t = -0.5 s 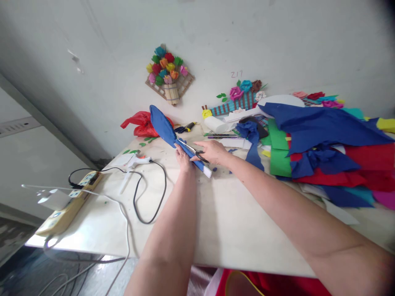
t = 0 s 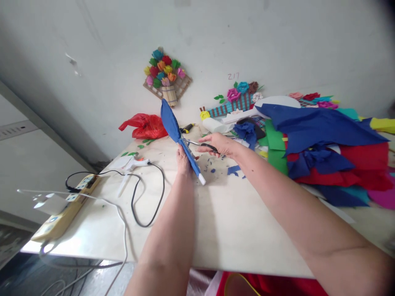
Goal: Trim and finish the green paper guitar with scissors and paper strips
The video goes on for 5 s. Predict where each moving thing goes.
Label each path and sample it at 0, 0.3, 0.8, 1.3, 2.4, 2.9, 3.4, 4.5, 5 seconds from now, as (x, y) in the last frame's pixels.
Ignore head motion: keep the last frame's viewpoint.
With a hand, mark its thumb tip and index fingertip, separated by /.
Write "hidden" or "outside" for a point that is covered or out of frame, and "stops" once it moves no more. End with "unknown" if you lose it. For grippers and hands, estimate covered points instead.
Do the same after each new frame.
black-handled scissors: (201, 145) (204, 144) (219, 141) (219, 150) (220, 156) (220, 156) (220, 156) hidden hidden
left hand: (180, 145)/(187, 149) (181, 144)/(189, 149) (178, 148)/(183, 145) (183, 148)/(183, 140) (179, 146)/(184, 139) (180, 146)/(185, 139) (184, 148)/(188, 140) (184, 144)/(198, 143) (185, 144)/(194, 143)
right hand: (195, 150)/(197, 141) (199, 152)/(200, 140) (212, 148)/(214, 144) (220, 157)/(222, 151) (192, 163)/(193, 168) (196, 164)/(192, 165) (193, 168)/(191, 167) (205, 161)/(204, 159) (205, 160)/(204, 161)

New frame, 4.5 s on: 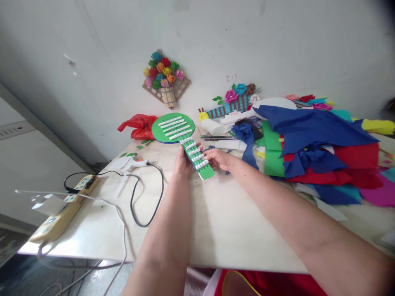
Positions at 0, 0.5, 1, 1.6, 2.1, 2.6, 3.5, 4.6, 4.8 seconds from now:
left hand: (183, 144)/(197, 143) (184, 144)/(193, 143) (187, 151)/(193, 142) (194, 155)/(195, 142) (196, 156)/(195, 145) (197, 156)/(197, 145) (189, 151)/(192, 147) stops

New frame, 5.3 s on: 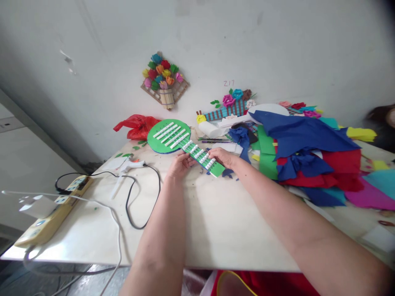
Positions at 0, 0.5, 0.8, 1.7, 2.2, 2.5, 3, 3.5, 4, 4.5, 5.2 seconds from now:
green paper guitar with blue backing: (180, 142) (171, 144) (169, 142) (173, 147) (170, 144) (161, 146) (162, 146) (164, 147) (166, 147) (169, 149) (171, 152)
black-handled scissors: hidden (215, 162) (215, 162) (215, 162) (215, 162) (215, 162) (216, 160) (218, 157) (226, 156) (233, 153) (234, 148)
left hand: (191, 155)/(190, 152) (183, 152)/(180, 154) (182, 151)/(180, 151) (185, 152)/(183, 152) (187, 150)/(182, 152) (180, 148)/(177, 149) (181, 149)/(177, 149) (180, 149)/(179, 148) (182, 148)/(181, 148) (194, 151)/(190, 150) (213, 155)/(214, 154)
right hand: (209, 159)/(209, 157) (211, 144)/(203, 152) (215, 144)/(206, 148) (208, 157)/(206, 144) (210, 154)/(208, 141) (214, 155)/(213, 151) (218, 164)/(216, 158) (220, 162)/(218, 159) (219, 162)/(226, 160) (224, 155)/(228, 158) (229, 146)/(228, 154)

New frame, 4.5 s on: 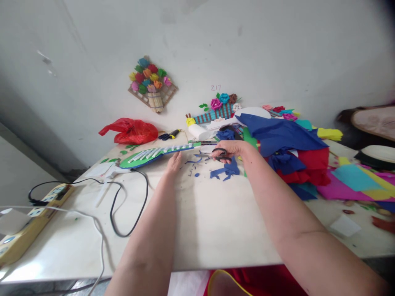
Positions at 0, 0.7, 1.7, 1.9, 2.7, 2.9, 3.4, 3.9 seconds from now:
black-handled scissors: (215, 155) (217, 150) (221, 145) (217, 144) (217, 149) (219, 143) (211, 147) (212, 153)
left hand: (182, 154)/(179, 153) (202, 157)/(202, 157) (202, 153)/(201, 159) (201, 156)/(200, 154) (199, 153)/(193, 149) (203, 155)/(201, 159) (214, 162)/(210, 166) (203, 156)/(198, 156)
right hand: (210, 157)/(215, 160) (215, 149)/(215, 157) (221, 139)/(219, 147) (218, 139)/(216, 144) (217, 147)/(215, 152) (222, 136)/(220, 142) (204, 146)/(206, 150) (212, 156)/(215, 153)

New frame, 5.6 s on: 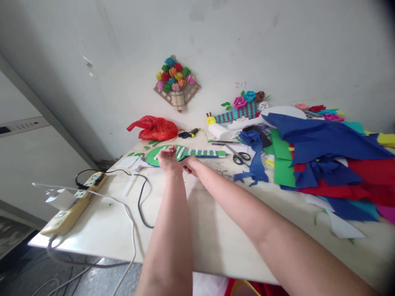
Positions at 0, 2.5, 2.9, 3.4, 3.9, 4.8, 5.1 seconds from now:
green paper guitar with blue backing: (180, 154) (180, 154) (182, 151) (187, 145) stops
left hand: (163, 151)/(167, 153) (188, 153)/(190, 154) (187, 155)/(187, 152) (187, 153)/(190, 149) (193, 154)/(192, 154) (195, 154)/(192, 153) (189, 154)/(190, 153)

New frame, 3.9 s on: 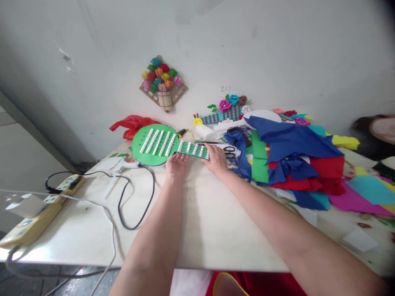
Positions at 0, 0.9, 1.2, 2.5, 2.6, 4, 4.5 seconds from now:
green paper guitar with blue backing: (170, 145) (169, 145) (170, 146) (166, 147) (166, 148) (167, 150) (161, 147)
black-handled scissors: (227, 152) (227, 152) (227, 152) (223, 153) (223, 154) (211, 150) (209, 157)
left hand: (178, 154)/(176, 154) (180, 155)/(177, 153) (174, 155)/(174, 154) (170, 152)/(172, 150) (170, 152)/(172, 150) (170, 153)/(172, 150) (168, 151)/(170, 147)
right hand: (203, 159)/(205, 144) (202, 161)/(204, 145) (203, 161)/(205, 146) (225, 156)/(223, 153) (226, 154)/(223, 152) (214, 159)/(213, 152) (211, 166)/(213, 160)

